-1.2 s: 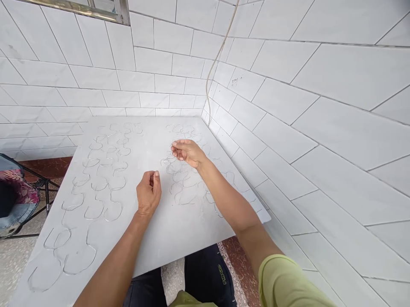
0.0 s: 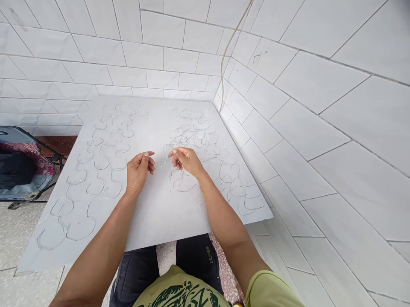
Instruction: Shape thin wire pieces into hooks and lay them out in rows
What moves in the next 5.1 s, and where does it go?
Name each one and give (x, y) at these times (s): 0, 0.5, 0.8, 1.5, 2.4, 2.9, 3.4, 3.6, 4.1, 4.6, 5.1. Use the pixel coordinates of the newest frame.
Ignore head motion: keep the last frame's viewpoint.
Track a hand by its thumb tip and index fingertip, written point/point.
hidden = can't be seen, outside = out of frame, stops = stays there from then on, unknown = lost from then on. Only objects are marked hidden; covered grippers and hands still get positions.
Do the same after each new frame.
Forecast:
thin curved metal wire: (161, 166) (157, 162) (153, 166) (151, 170) (158, 163) (158, 162) (158, 164) (158, 164) (160, 161) (156, 164) (165, 159)
left hand: (149, 152)/(155, 155) (144, 151)/(148, 154) (154, 155)/(156, 163) (148, 155)/(151, 156) (155, 162)/(157, 158) (154, 161)/(158, 162) (154, 160)/(158, 158) (151, 158)/(157, 156) (160, 158)/(165, 162) (158, 158)/(160, 168) (158, 158)/(162, 165)
right hand: (173, 149)/(171, 159) (173, 149)/(167, 158) (157, 167)/(151, 167) (155, 163)/(158, 172) (162, 161)/(168, 169) (160, 163)/(167, 169) (161, 162)/(169, 169) (161, 162)/(169, 170) (159, 165)/(164, 173) (159, 167)/(159, 173) (168, 150)/(168, 158)

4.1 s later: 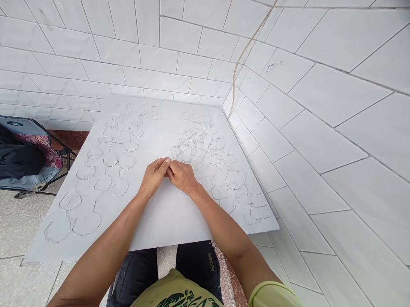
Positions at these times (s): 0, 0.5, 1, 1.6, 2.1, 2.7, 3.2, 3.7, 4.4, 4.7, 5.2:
left hand: (170, 159)/(174, 164) (168, 159)/(169, 169) (168, 159)/(171, 167) (177, 162)/(177, 171) (169, 157)/(171, 168) (166, 155)/(167, 165) (177, 168)/(172, 173) (172, 164)/(170, 169) (172, 166)/(171, 170) stops
right hand: (168, 166)/(172, 174) (168, 168)/(167, 174) (178, 152)/(177, 160) (179, 152)/(174, 157) (178, 152)/(176, 163) (175, 155)/(175, 159) (175, 156)/(172, 160) (174, 158)/(171, 162) (175, 158)/(171, 163) (177, 160)/(172, 163) (179, 159)/(176, 163)

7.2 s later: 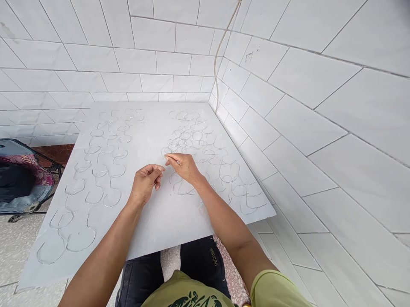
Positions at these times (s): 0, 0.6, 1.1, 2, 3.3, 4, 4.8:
thin curved metal wire: (165, 164) (156, 169) (161, 163) (156, 165) (156, 167) (155, 161) (161, 164)
left hand: (165, 168)/(163, 174) (155, 161)/(156, 164) (161, 168)/(159, 166) (150, 161)/(153, 160) (147, 161)/(149, 161) (145, 157)/(150, 164) (159, 169)/(158, 180)
right hand: (167, 158)/(164, 161) (157, 170)/(159, 176) (165, 161)/(169, 169) (158, 168)/(165, 176) (161, 164)/(160, 169) (164, 162)/(163, 167) (167, 160)/(167, 165)

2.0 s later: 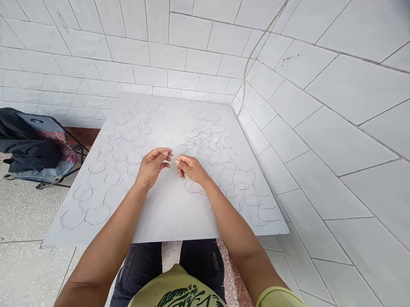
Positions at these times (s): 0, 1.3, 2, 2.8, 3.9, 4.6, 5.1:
left hand: (169, 152)/(172, 153) (166, 153)/(168, 153) (164, 148)/(168, 156) (175, 162)/(173, 172) (176, 155)/(169, 148) (175, 159)/(176, 158) (170, 159)/(173, 159)
right hand: (175, 161)/(180, 170) (179, 158)/(176, 162) (181, 157)/(179, 161) (183, 155)/(183, 160) (179, 156)/(182, 162) (182, 156)/(188, 165) (178, 159)/(176, 157)

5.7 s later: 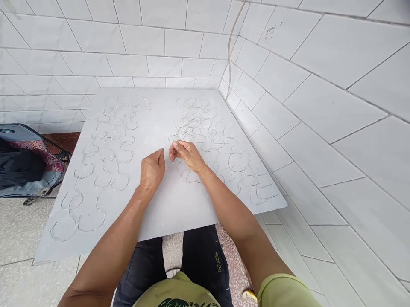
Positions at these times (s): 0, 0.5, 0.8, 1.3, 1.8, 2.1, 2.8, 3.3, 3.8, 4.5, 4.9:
thin curved metal wire: (167, 149) (166, 148) (167, 146) (168, 145) (168, 145) (164, 148) (165, 148) (166, 145) (163, 142) (168, 157) (171, 152)
left hand: (162, 154)/(164, 163) (158, 150)/(162, 158) (157, 151)/(162, 151) (158, 151)/(162, 149) (157, 146)/(161, 145) (157, 146)/(160, 144) (156, 144)/(157, 143) (155, 150)/(161, 156) (163, 157)/(166, 160) (159, 152)/(159, 163) (165, 153)/(166, 162)
right hand: (173, 141)/(170, 153) (175, 139)/(174, 143) (179, 138)/(173, 137) (182, 143)/(174, 145) (176, 139)/(176, 147) (167, 150)/(169, 157) (171, 147)/(172, 153) (171, 143)/(174, 149) (163, 133)/(167, 139) (174, 148)/(176, 154) (178, 146)/(179, 152)

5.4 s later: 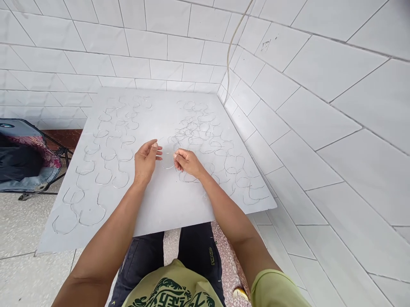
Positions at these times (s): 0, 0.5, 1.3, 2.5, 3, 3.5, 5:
thin curved metal wire: (168, 158) (169, 157) (171, 160) (174, 163) (172, 164) (170, 168) (174, 166)
left hand: (157, 144)/(158, 141) (158, 150)/(164, 149) (156, 142)/(165, 148) (171, 156)/(165, 166) (170, 158)/(163, 167) (164, 150)/(165, 157) (174, 150)/(175, 162)

